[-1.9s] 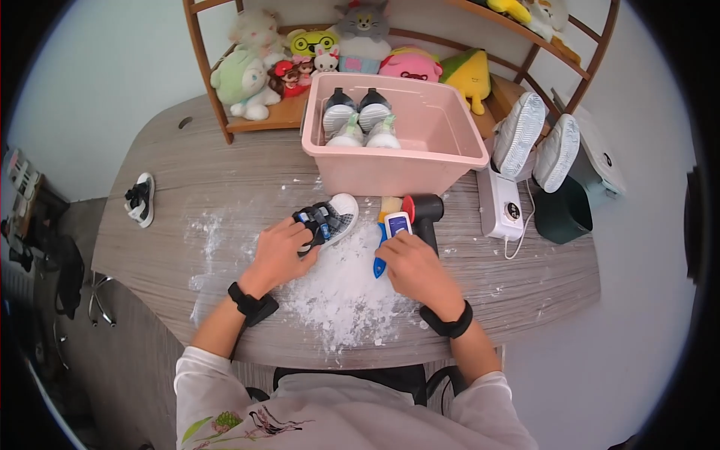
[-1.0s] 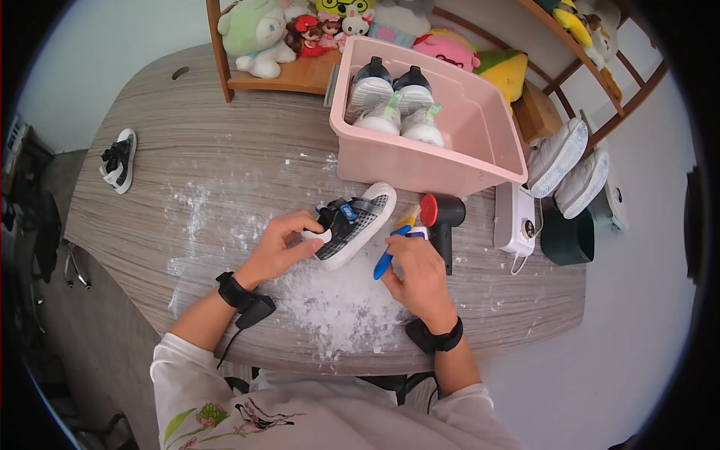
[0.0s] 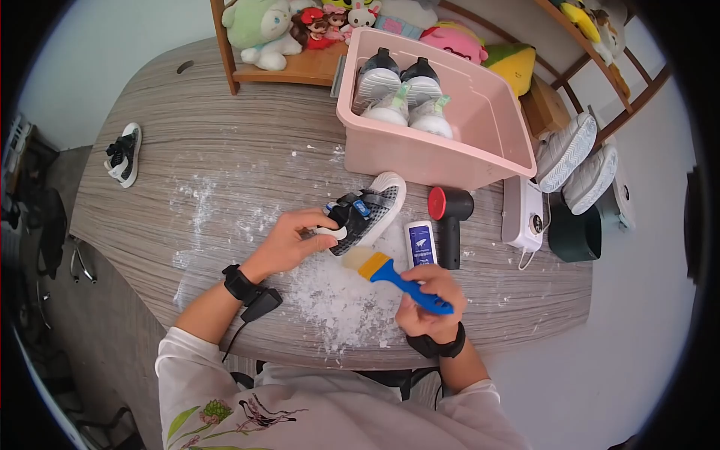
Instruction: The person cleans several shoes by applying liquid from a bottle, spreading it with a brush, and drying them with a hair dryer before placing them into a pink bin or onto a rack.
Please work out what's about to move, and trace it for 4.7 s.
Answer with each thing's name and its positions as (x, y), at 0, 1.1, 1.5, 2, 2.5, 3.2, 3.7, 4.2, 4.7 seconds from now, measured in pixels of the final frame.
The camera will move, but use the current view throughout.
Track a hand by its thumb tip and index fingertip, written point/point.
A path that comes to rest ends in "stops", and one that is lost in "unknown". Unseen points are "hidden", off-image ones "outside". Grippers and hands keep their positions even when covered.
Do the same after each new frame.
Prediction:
black plaid child's sneaker with blue straps: (363, 215) (363, 214) (363, 214) (352, 221) (349, 227) (347, 228) (340, 207) (343, 225) (344, 224)
blue-handled brush: (394, 278) (366, 295) (384, 292) (413, 259) (426, 242) (432, 246) (446, 235) (434, 250) (423, 253)
left hand: (335, 242)/(336, 230) (335, 243)/(336, 231) (334, 242)/(335, 231) (328, 239)/(315, 236) (327, 236)/(305, 237) (325, 236)/(318, 228) (311, 239)/(311, 227) (307, 241)/(315, 236) (312, 239)/(317, 232)
right hand: (401, 292)/(426, 283) (372, 318)/(387, 314) (394, 310)/(420, 304) (420, 284)/(447, 278) (432, 264)/(459, 256) (440, 262)/(465, 254) (456, 255)/(482, 250) (443, 256)/(461, 251) (438, 263)/(452, 253)

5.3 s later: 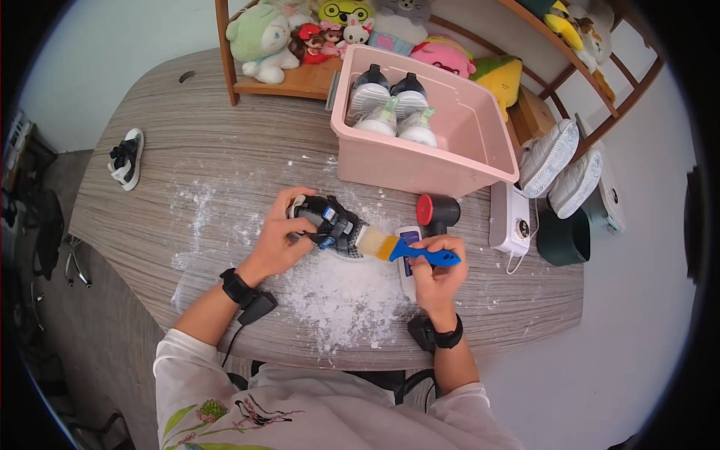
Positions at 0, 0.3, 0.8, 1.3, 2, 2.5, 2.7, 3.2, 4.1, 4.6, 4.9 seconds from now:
black plaid child's sneaker with blue straps: (336, 228) (336, 228) (336, 228) (336, 228) (335, 228) (334, 228) (335, 228) (335, 229) (322, 245) (315, 260) (314, 255)
blue-handled brush: (407, 251) (426, 254) (405, 242) (407, 248) (413, 254) (419, 242) (426, 252) (427, 252) (418, 235) (408, 251) (399, 248)
left hand: (306, 240)/(311, 234) (306, 240)/(310, 234) (306, 240)/(311, 234) (307, 239)/(312, 233) (308, 239)/(312, 233) (305, 240)/(310, 233) (308, 239)/(310, 233) (308, 239)/(310, 235) (299, 224)/(310, 221) stops
right hand: (418, 259)/(431, 248) (439, 259)/(450, 250) (418, 246)/(431, 236) (416, 253)/(430, 244) (423, 256)/(436, 246) (438, 253)/(453, 240) (440, 250)/(453, 239) (444, 254)/(455, 244) (434, 242)/(445, 237) (422, 245)/(424, 239) (419, 248)/(419, 246)

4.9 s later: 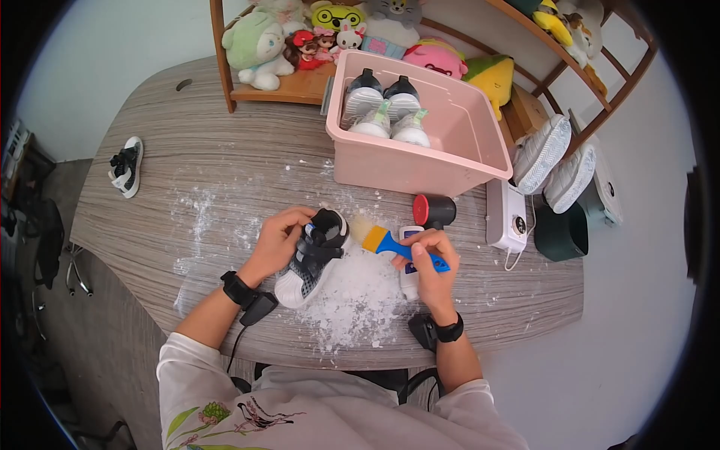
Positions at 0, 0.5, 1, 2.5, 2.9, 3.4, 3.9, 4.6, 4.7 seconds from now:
black plaid child's sneaker with blue straps: (313, 256) (312, 243) (309, 243) (320, 229) (330, 224) stops
blue-handled brush: (396, 246) (389, 250) (381, 273) (429, 244) (486, 250) (459, 262) stops
white bottle with blue label: (411, 263) (411, 263) (411, 263) (411, 263) (411, 263) (411, 263) (411, 263) (397, 252) (398, 248)
left hand: (300, 226)/(311, 224) (288, 217)/(295, 212) (284, 215)/(292, 210) (290, 220)/(296, 211) (312, 232)/(303, 220) (317, 237)/(302, 228) (316, 246)/(314, 225) (312, 244)/(312, 231) (312, 244)/(312, 231)
right hand: (415, 246)/(415, 244) (416, 242)/(406, 250) (414, 251)/(402, 262) (462, 250)/(446, 253) (488, 275)/(489, 265) (450, 291)/(461, 275) (450, 285)/(460, 271) (396, 271)/(415, 234) (400, 270)/(421, 232)

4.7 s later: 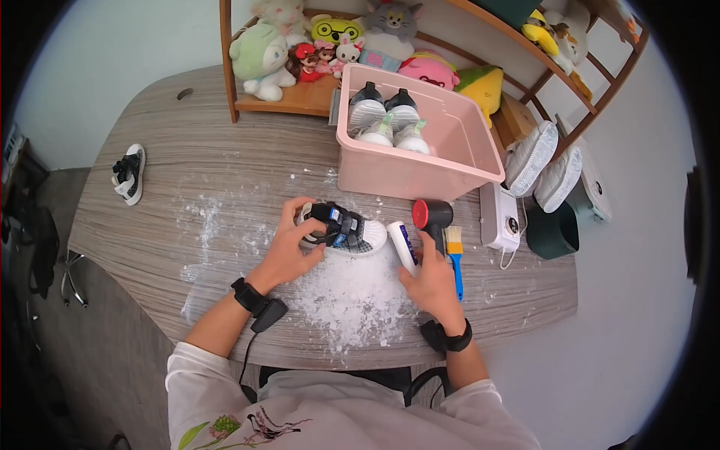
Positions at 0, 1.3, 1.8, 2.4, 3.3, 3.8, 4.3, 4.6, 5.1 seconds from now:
black plaid child's sneaker with blue straps: (342, 229) (342, 229) (343, 229) (349, 236) (350, 236) (350, 235) (350, 236) (350, 235) (347, 251)
white bottle with blue label: (404, 249) (424, 235) (419, 236) (430, 233) (432, 230) (433, 231) (437, 232) (437, 232) (430, 226)
right hand: (404, 270)/(423, 234) (403, 238)/(419, 228) (391, 242)/(414, 229) (403, 237)/(424, 225) (409, 233)/(425, 224) (409, 236)/(425, 225) (413, 236)/(429, 228) (413, 238)/(428, 227) (427, 228)/(422, 229)

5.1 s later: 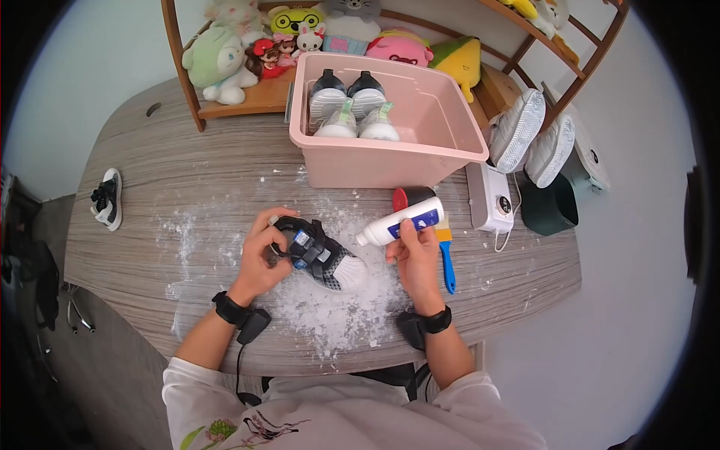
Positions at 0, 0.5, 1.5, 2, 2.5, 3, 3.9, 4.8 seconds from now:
black plaid child's sneaker with blue straps: (319, 254) (326, 241) (315, 227) (328, 231) (328, 230) (328, 230) (327, 230) (321, 236)
white bottle with blue label: (402, 223) (411, 223) (393, 237) (399, 237) (365, 286) (356, 293) (396, 246) (402, 235)
left hand: (287, 256)/(281, 251) (295, 249)/(289, 240) (292, 235)/(278, 231) (305, 256)/(297, 246) (307, 259)/(300, 248) (307, 259)/(299, 248) (306, 256)/(297, 247) (284, 237)/(281, 211)
right hand: (405, 221)/(400, 221) (415, 218)/(407, 220) (372, 245)/(396, 229) (380, 241)/(404, 228) (343, 290)/(362, 275) (333, 301)/(349, 283) (375, 244)/(395, 232) (383, 233)/(399, 223)

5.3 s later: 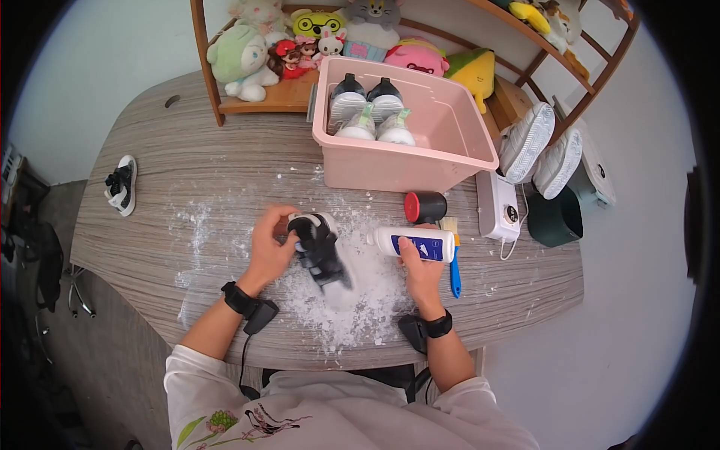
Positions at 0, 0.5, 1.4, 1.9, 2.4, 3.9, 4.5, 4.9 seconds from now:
black plaid child's sneaker with blue straps: (322, 256) (324, 290) (310, 258) (305, 252) (315, 245) (337, 258) (368, 265) (368, 265)
white bottle with blue label: (413, 243) (394, 234) (376, 252) (379, 266) (377, 261) (391, 260) stops
left hand: (295, 234)/(296, 212) (315, 255)/(329, 236) (288, 228)/(291, 207) (280, 222)/(278, 202) (282, 223)/(278, 204) (318, 278)/(302, 251) (355, 255)/(339, 248) (499, 182)/(483, 165)
right hand: (396, 241)/(408, 233) (393, 234)/(389, 237) (368, 261)/(375, 242) (370, 269)/(375, 248) (368, 252)/(375, 262) (405, 244)/(426, 253) (569, 184)/(576, 192) (549, 180)/(565, 182)

